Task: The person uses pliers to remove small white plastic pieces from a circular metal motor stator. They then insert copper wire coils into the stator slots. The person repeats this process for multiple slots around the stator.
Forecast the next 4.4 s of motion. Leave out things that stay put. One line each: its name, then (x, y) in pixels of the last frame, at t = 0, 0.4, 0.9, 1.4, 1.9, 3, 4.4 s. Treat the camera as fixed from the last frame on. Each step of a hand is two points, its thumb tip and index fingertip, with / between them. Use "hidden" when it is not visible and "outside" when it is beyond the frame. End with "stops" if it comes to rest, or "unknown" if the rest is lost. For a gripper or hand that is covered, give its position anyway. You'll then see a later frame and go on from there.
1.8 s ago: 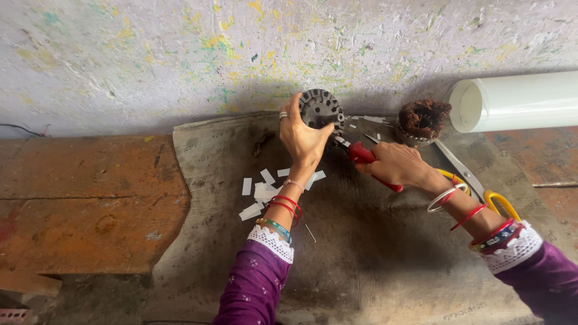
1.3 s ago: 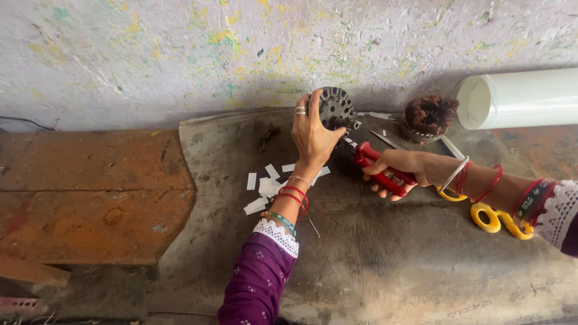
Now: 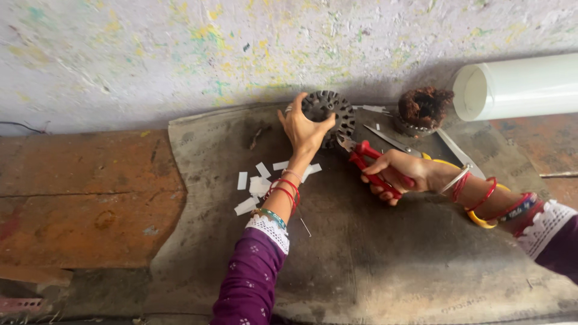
left hand: (334, 115)/(306, 94) (333, 116)/(305, 95) (335, 116)/(307, 95) (334, 116)/(307, 97) (334, 116)/(306, 95) (335, 115)/(304, 96) (328, 114)/(294, 91)
right hand: (365, 171)/(369, 182) (386, 172)/(394, 167) (377, 182)/(376, 181) (370, 171)/(394, 171) (373, 165)/(393, 176) (371, 164)/(394, 175) (368, 163)/(372, 174)

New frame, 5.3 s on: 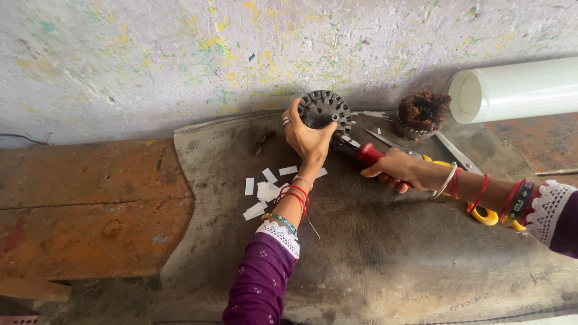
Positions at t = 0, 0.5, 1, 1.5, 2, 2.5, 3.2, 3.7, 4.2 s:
round slotted metal motor stator: (324, 116) (320, 120) (323, 121) (334, 131) stops
red-handled pliers: (372, 157) (397, 192) (388, 151) (412, 155) stops
left hand: (331, 118)/(299, 99) (325, 113)/(295, 101) (327, 117)/(300, 104) (338, 131)/(309, 104) (340, 134)/(317, 106) (343, 127)/(317, 106) (339, 131)/(300, 117) (342, 128)/(317, 103) (342, 126)/(313, 107)
right hand: (364, 174)/(381, 175) (412, 210)/(419, 208) (367, 158)/(397, 149) (355, 134)/(359, 113) (346, 149)/(359, 118) (349, 145)/(358, 121) (380, 132)/(375, 116) (374, 142)/(370, 117) (372, 140)/(371, 116)

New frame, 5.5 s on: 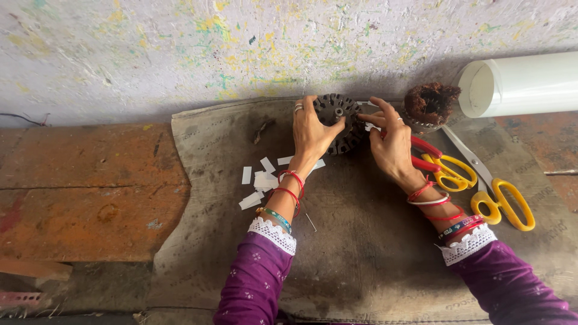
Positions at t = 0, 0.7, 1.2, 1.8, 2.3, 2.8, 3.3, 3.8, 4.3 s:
left hand: (343, 119)/(315, 98) (343, 119)/(316, 98) (343, 118)/(315, 97) (343, 119)/(314, 98) (342, 119)/(314, 98) (342, 120)/(314, 98) (342, 119)/(315, 97) (339, 124)/(330, 95) (339, 124)/(330, 94)
right hand: (379, 129)/(374, 96) (367, 113)/(366, 118) (361, 115)/(361, 117) (373, 124)/(373, 105) (387, 126)/(380, 106) (374, 132)/(374, 107) (373, 121)/(379, 102) (362, 124)/(361, 102) (358, 126)/(359, 104)

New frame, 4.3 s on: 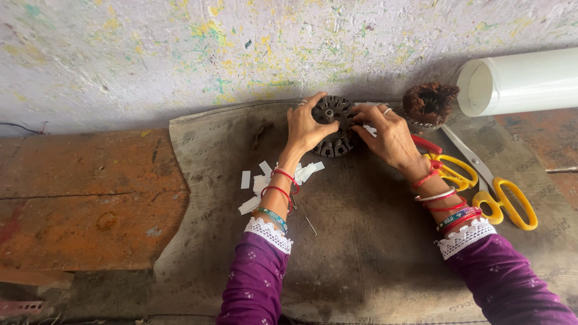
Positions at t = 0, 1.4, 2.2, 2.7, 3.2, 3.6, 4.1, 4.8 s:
round slotted metal motor stator: (332, 125) (333, 125) (336, 124) (335, 125) (337, 124) (334, 125) (334, 124) (326, 111)
red-handled pliers: (420, 144) (420, 144) (397, 144) (401, 138) (408, 104) (397, 119) (394, 121) (385, 134)
left hand: (336, 126)/(327, 96) (337, 126)/(323, 96) (341, 124)/(317, 97) (341, 123)/(319, 97) (341, 122)/(317, 95) (339, 123)/(317, 96) (340, 120)/(311, 93) (330, 114)/(301, 91)
right hand: (356, 128)/(357, 106) (353, 117)/(367, 92) (411, 162)/(405, 136) (389, 146)/(400, 142) (386, 114)/(393, 87) (377, 127)/(387, 111) (373, 131)/(377, 124) (398, 151)/(398, 126)

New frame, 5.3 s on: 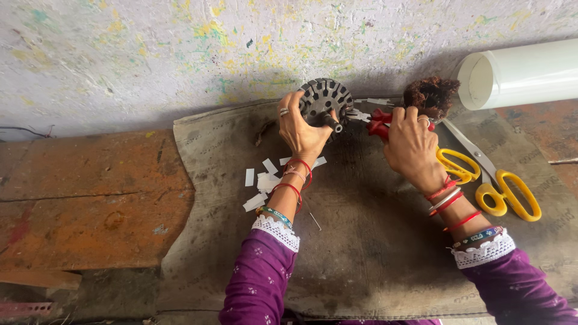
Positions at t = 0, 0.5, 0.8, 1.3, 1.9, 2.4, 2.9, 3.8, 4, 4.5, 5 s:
round slotted metal motor stator: (325, 107) (329, 107) (333, 110) (327, 109) (328, 110) (328, 111) (330, 114) (336, 125) stops
red-handled pliers: (381, 125) (383, 127) (386, 133) (382, 133) (383, 134) (381, 137) (384, 137) (371, 152) stops
left hand: (330, 109)/(301, 91) (333, 110)/(303, 92) (337, 115)/(308, 94) (331, 111)/(302, 94) (332, 114)/(303, 94) (331, 114)/(303, 95) (330, 113)/(314, 83) (334, 112)/(321, 96) (334, 115)/(322, 101) stops
right hand: (393, 144)/(401, 122) (394, 145)/(400, 122) (398, 146)/(403, 130) (396, 148)/(397, 132) (396, 146)/(399, 131) (389, 147)/(392, 137) (395, 151)/(396, 136) (377, 163)/(381, 134) (369, 123)/(374, 113) (353, 129)/(351, 113) (351, 126)/(356, 111)

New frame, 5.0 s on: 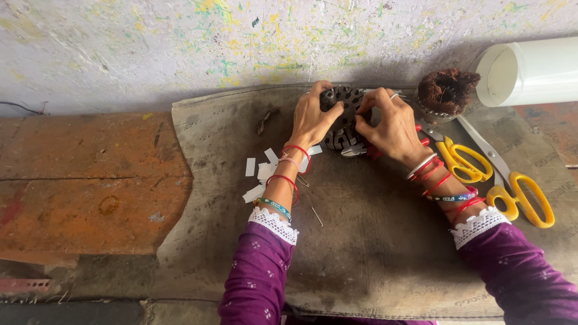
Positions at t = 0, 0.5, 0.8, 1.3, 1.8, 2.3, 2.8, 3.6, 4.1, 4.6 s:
left hand: (342, 106)/(330, 89) (346, 109)/(325, 85) (349, 102)/(317, 94) (347, 102)/(315, 101) (347, 104)/(315, 100) (347, 105)/(314, 99) (346, 104)/(315, 99) (348, 106)/(319, 98) (345, 107)/(324, 93) (347, 105)/(326, 81)
right hand: (359, 119)/(366, 103) (379, 100)/(380, 92) (363, 120)/(373, 104) (361, 117)/(367, 98) (365, 118)/(366, 97) (375, 111)/(376, 94) (379, 114)/(366, 104) (381, 102)/(388, 84) (354, 112)/(372, 77) (362, 107)/(378, 74)

